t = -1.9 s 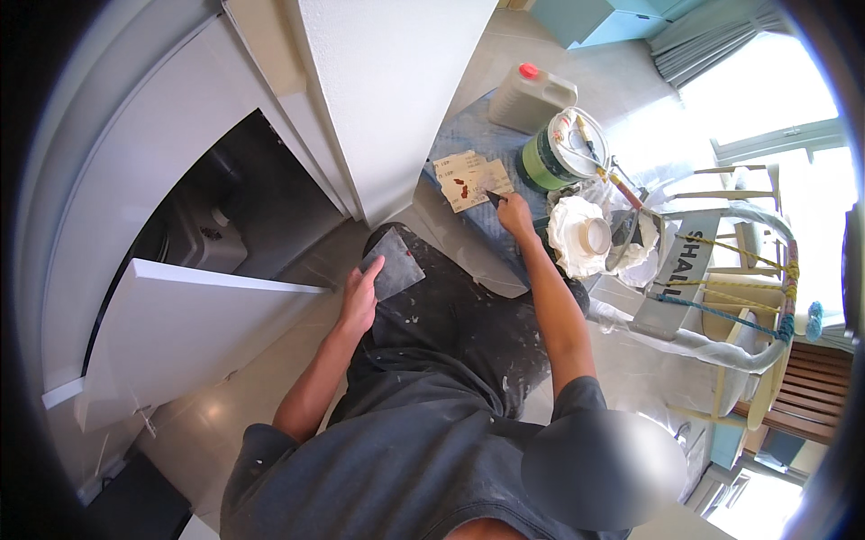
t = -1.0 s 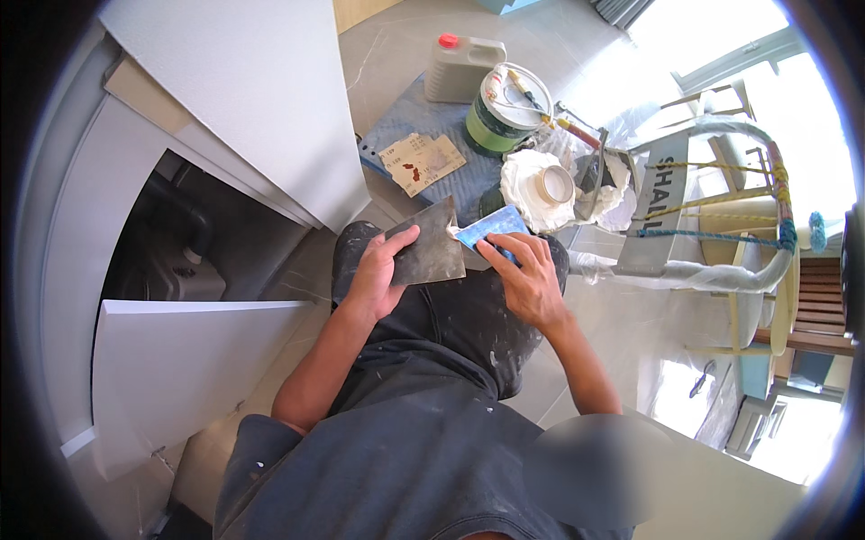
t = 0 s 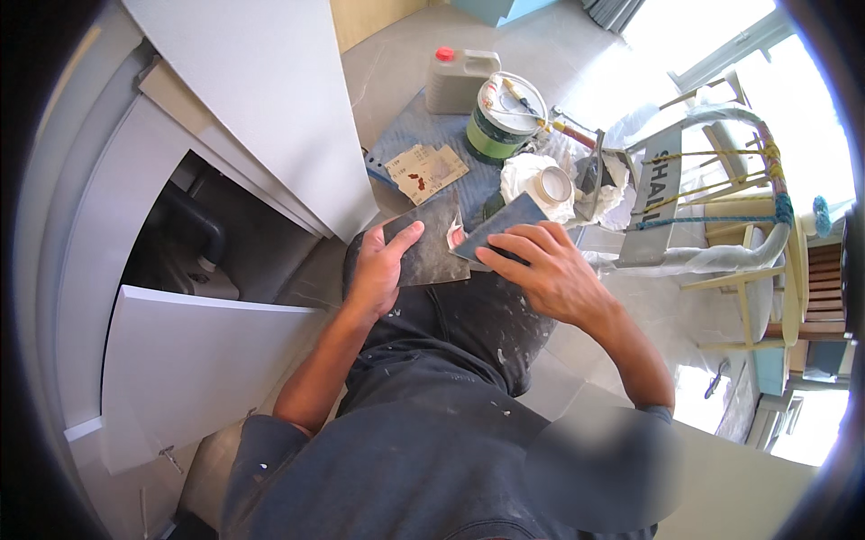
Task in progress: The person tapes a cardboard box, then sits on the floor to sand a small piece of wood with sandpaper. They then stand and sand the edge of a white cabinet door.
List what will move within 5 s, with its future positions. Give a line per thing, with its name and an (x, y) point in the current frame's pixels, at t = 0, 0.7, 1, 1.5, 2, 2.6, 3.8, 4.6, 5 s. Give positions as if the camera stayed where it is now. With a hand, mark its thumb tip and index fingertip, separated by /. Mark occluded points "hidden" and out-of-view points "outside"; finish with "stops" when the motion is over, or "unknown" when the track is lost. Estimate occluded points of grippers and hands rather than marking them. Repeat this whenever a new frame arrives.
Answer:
grey metal scraper blade: (431, 243) (423, 245) (407, 226) (461, 270) (461, 259) (462, 256) (473, 258) (467, 261) (418, 211)
dark blue steel scraper blade: (503, 229) (494, 224) (500, 254) (515, 240) (493, 294) (545, 239) (553, 222) (537, 223) (543, 250)
left hand: (417, 224)/(426, 216) (399, 227)/(409, 219) (377, 228)/(391, 231) (445, 271)/(446, 280) (451, 238)/(472, 239) (456, 237)/(463, 242) (468, 234)/(457, 231) (454, 233)/(462, 232) (380, 215)/(405, 212)
right hand: (526, 275)/(486, 257) (513, 265)/(486, 240) (548, 241)/(533, 230) (560, 230)/(547, 219) (495, 330)/(484, 325) (554, 278)/(526, 253) (562, 269)/(536, 245) (548, 260)/(533, 239) (591, 238)/(575, 225)

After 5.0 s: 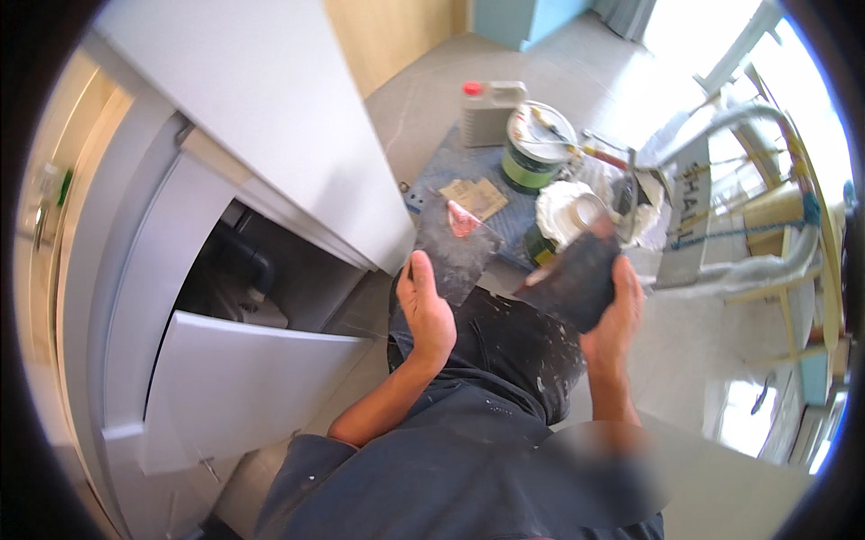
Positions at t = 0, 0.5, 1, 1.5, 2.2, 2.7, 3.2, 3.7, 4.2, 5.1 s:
grey metal scraper blade: (453, 250) (507, 274) (515, 285) (523, 303) (507, 273) (511, 275) (518, 267) (504, 271) (506, 273) (523, 269)
dark blue steel scraper blade: (576, 279) (554, 270) (577, 306) (590, 276) (600, 296) (567, 307) (533, 331) (610, 291) (584, 301) (578, 325)
left hand: (417, 255)/(441, 251) (490, 299)/(499, 303) (488, 259)/(515, 261) (512, 275)/(533, 273) (484, 257)/(493, 250) (492, 259)/(499, 257) (496, 245)/(501, 243) (477, 254)/(485, 246) (485, 257)/(493, 253) (507, 248)/(516, 246)
right hand: (621, 265)/(607, 252) (597, 252)/(579, 244) (588, 339)/(587, 330) (588, 312)/(573, 291) (636, 311)/(625, 283) (591, 317)/(585, 289) (564, 324)/(559, 301) (645, 309)/(632, 282) (610, 322)/(604, 290) (564, 311)/(547, 301)

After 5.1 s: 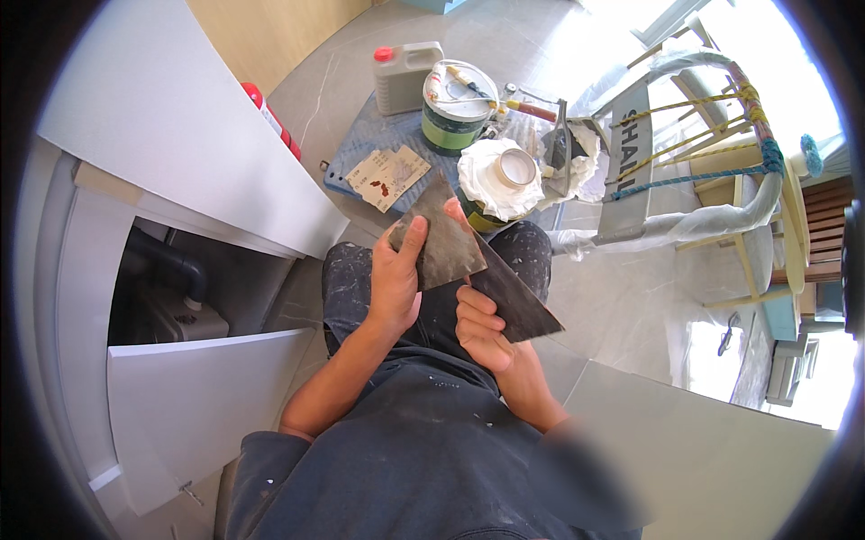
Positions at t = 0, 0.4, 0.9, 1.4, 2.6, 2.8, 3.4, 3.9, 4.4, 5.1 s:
grey metal scraper blade: (442, 239) (426, 266) (396, 268) (400, 233) (428, 285) (433, 287) (433, 274) (439, 281) (440, 280) (436, 286)
dark blue steel scraper blade: (511, 293) (499, 240) (440, 257) (480, 262) (470, 338) (477, 298) (524, 241) (510, 232) (525, 221) (547, 224)
left hand: (420, 219)/(433, 215) (426, 236)/(443, 256) (424, 268)/(433, 276) (366, 229)/(376, 220) (414, 259)/(438, 261) (428, 263)/(447, 258) (429, 256)/(436, 255) (424, 250)/(436, 245) (434, 259)/(437, 263) (425, 257)/(438, 254)
right hand: (493, 279)/(473, 270) (510, 231)/(504, 215) (450, 248)/(464, 214) (511, 256)/(503, 244) (470, 365)/(468, 365) (477, 333)/(463, 330) (539, 280)/(503, 267) (525, 268)/(501, 255) (543, 275)/(503, 259) (554, 275)/(526, 255)

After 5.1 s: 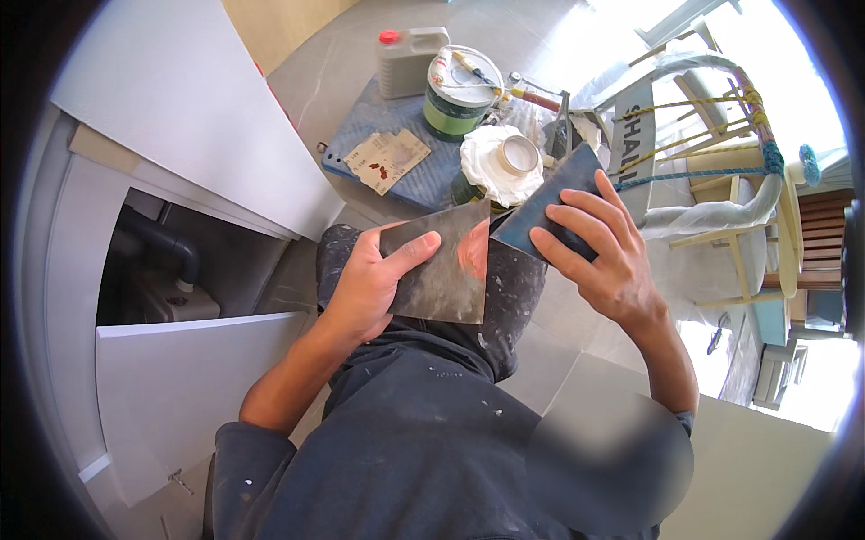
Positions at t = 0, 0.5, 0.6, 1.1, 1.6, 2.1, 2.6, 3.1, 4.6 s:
grey metal scraper blade: (442, 265) (438, 248) (449, 252) (439, 251) (447, 248) (454, 237) (456, 246) (458, 209) (445, 189)
dark blue steel scraper blade: (556, 207) (544, 228) (533, 204) (522, 220) (559, 208) (559, 202) (555, 208) (520, 248) (553, 279)
left hand: (433, 234)/(444, 232) (439, 221)/(442, 230) (442, 223)/(444, 232) (427, 209)/(437, 209) (441, 214)/(449, 220) (453, 206)/(459, 210) (437, 209)/(451, 206) (428, 184)/(443, 173) (417, 164)/(430, 154)
right hand: (560, 258)/(534, 236) (558, 276)/(524, 257) (553, 267)/(521, 247) (539, 271)/(514, 257) (567, 264)/(534, 246) (575, 262)/(545, 241) (561, 243)/(550, 224) (506, 288)/(545, 223) (533, 243)/(520, 250)

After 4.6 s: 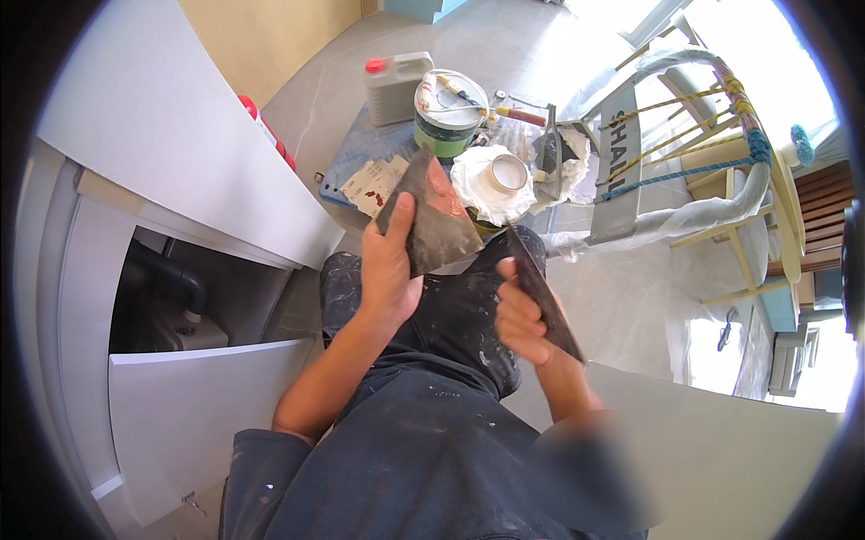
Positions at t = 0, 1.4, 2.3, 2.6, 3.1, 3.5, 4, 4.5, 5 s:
grey metal scraper blade: (432, 216) (420, 229) (434, 275) (446, 286) (455, 283) (472, 280) (418, 285) (320, 269) (219, 335)
dark blue steel scraper blade: (543, 294) (487, 253) (462, 323) (528, 248) (534, 233) (528, 249) (483, 232) (475, 221) (336, 316)
left hand: (403, 195)/(416, 183) (390, 237)/(403, 242) (420, 248)/(450, 253) (438, 258)/(454, 254) (446, 259)/(455, 257) (465, 250)/(474, 248) (404, 261)/(408, 255) (281, 279)/(297, 254) (233, 370)/(216, 323)
right hand: (522, 261)/(509, 269) (517, 248)/(516, 235) (467, 359)/(455, 361) (533, 283)/(512, 269) (552, 279)/(519, 261) (538, 288)/(524, 270) (498, 258)/(484, 247) (476, 230)/(458, 203) (343, 273)/(325, 282)

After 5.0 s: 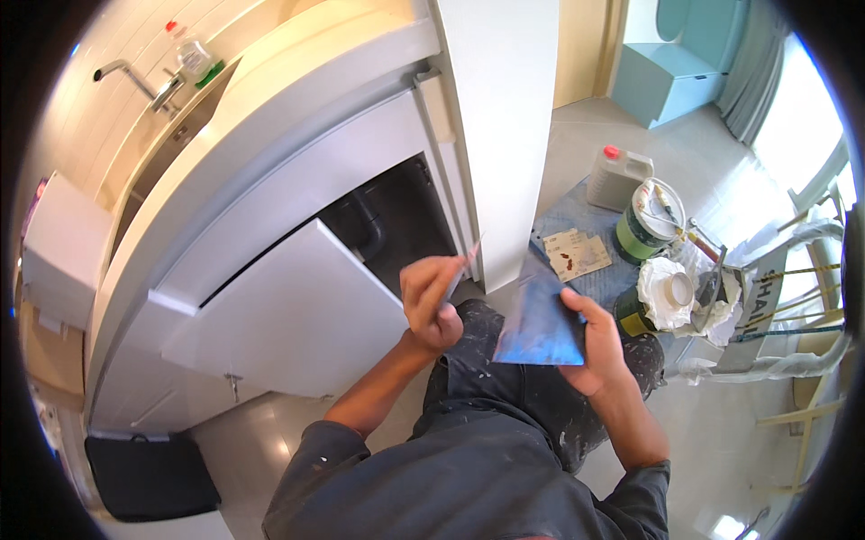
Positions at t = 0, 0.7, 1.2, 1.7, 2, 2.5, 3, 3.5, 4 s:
grey metal scraper blade: (458, 274) (474, 267) (477, 280) (422, 251) (424, 257) (386, 301) (395, 336) (375, 347) (370, 357)
dark blue steel scraper blade: (541, 321) (571, 266) (543, 242) (508, 296) (478, 307) (448, 211) (449, 212) (427, 164) (428, 152)
left hand: (453, 306)/(457, 265) (451, 255)/(466, 247) (452, 251)/(479, 247) (420, 270)/(420, 235) (428, 273)/(424, 247) (370, 306)/(376, 292) (370, 329)/(382, 309) (352, 339)/(364, 321) (348, 346)/(366, 334)
right hand: (569, 292)/(546, 292) (593, 275)/(579, 238) (556, 286)/(529, 264) (541, 260)/(513, 246) (506, 260)/(486, 251) (467, 205)/(460, 184) (468, 200)/(463, 174) (425, 208)/(433, 147) (420, 192)/(436, 136)

